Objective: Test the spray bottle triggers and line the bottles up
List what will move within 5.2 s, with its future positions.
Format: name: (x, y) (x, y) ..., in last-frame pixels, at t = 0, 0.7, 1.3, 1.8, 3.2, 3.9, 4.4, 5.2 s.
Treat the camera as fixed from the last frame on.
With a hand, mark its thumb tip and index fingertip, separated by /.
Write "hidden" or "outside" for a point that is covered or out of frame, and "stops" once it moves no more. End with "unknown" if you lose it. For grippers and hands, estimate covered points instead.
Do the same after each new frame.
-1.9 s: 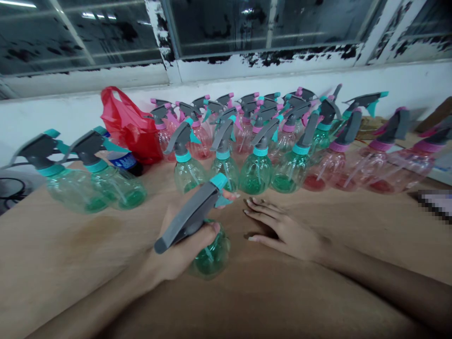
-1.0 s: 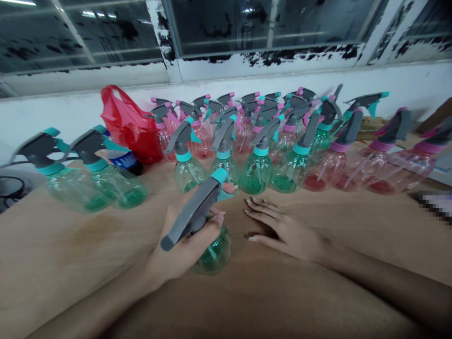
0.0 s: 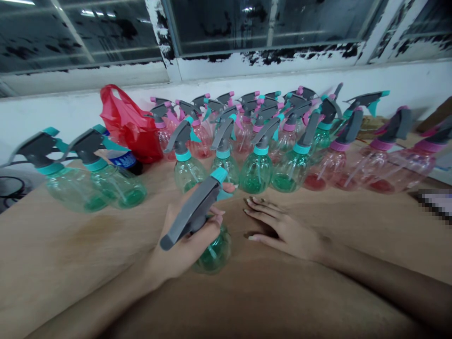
green spray bottle with grey trigger head: (206, 231) (204, 232) (206, 229) (206, 230) (206, 229) (205, 238) (176, 214) (143, 186)
left hand: (222, 217)/(236, 204) (219, 218)/(229, 206) (219, 212)/(231, 188) (219, 213)/(230, 187) (221, 211)/(226, 188) (217, 249)/(213, 213) unknown
right hand: (254, 239)/(244, 209) (254, 239)/(244, 210) (254, 240)/(245, 210) (254, 240)/(245, 211) (254, 240)/(244, 211) (251, 239)/(242, 213) (202, 207)/(206, 191) (175, 177)/(195, 158)

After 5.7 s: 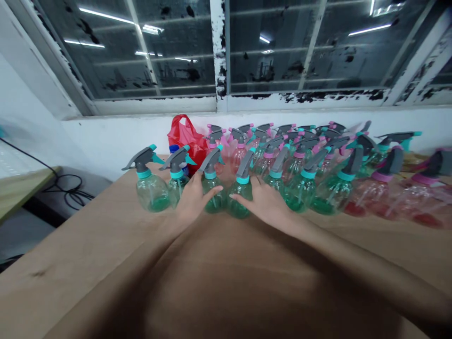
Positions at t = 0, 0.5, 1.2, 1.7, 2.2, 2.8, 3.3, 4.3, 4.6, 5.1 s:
green spray bottle with grey trigger head: (242, 187) (252, 213) (269, 233) (273, 224) (275, 221) (274, 222) (275, 221) (275, 219) (275, 218) (276, 222)
left hand: (220, 186)/(210, 174) (226, 222)/(213, 191) (283, 214)/(292, 202) (283, 205)/(292, 188) (286, 207)/(293, 190) (286, 209)/(292, 190) (287, 207)/(297, 192) unknown
right hand: (234, 194)/(247, 184) (244, 227)/(259, 209) (279, 266)/(271, 220) (300, 242)/(290, 231) (302, 240)/(289, 233) stops

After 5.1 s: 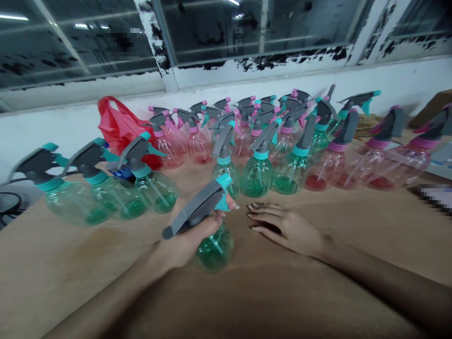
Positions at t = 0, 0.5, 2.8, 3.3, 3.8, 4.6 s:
left hand: (220, 215)/(233, 208) (221, 214)/(233, 206) (219, 211)/(226, 191) (221, 214)/(236, 192) (234, 232)/(241, 198) unknown

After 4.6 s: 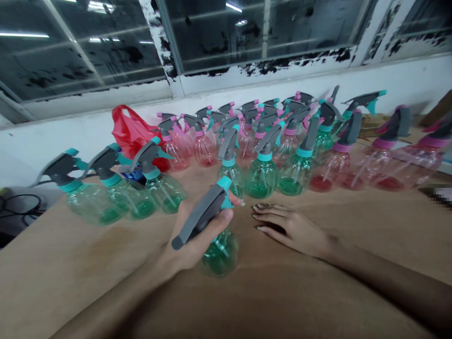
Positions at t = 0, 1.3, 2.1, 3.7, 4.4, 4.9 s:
right hand: (263, 231)/(253, 223) (263, 230)/(253, 223) (263, 230)/(253, 222) (263, 230)/(253, 222) (263, 231)/(252, 223) (261, 240)/(250, 218)

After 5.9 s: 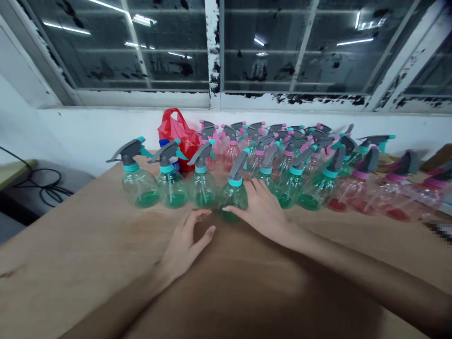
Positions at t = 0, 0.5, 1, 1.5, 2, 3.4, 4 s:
green spray bottle with grey trigger head: (234, 191) (232, 178) stops
green spray bottle with grey trigger head: (265, 176) (265, 176) (265, 176) (261, 177) (271, 209) (281, 216) (282, 222)
left hand: (212, 228)/(211, 216) (213, 230)/(214, 226) (212, 229)/(213, 224) (211, 229)/(210, 224) (269, 222)/(259, 196) (293, 202)/(304, 192) (294, 210)/(299, 209)
right hand: (226, 207)/(239, 185) (224, 192)/(240, 173) (262, 186)/(268, 175) (252, 184)/(271, 169) (265, 222)/(280, 209) (292, 237)/(282, 217) (292, 237)/(282, 217)

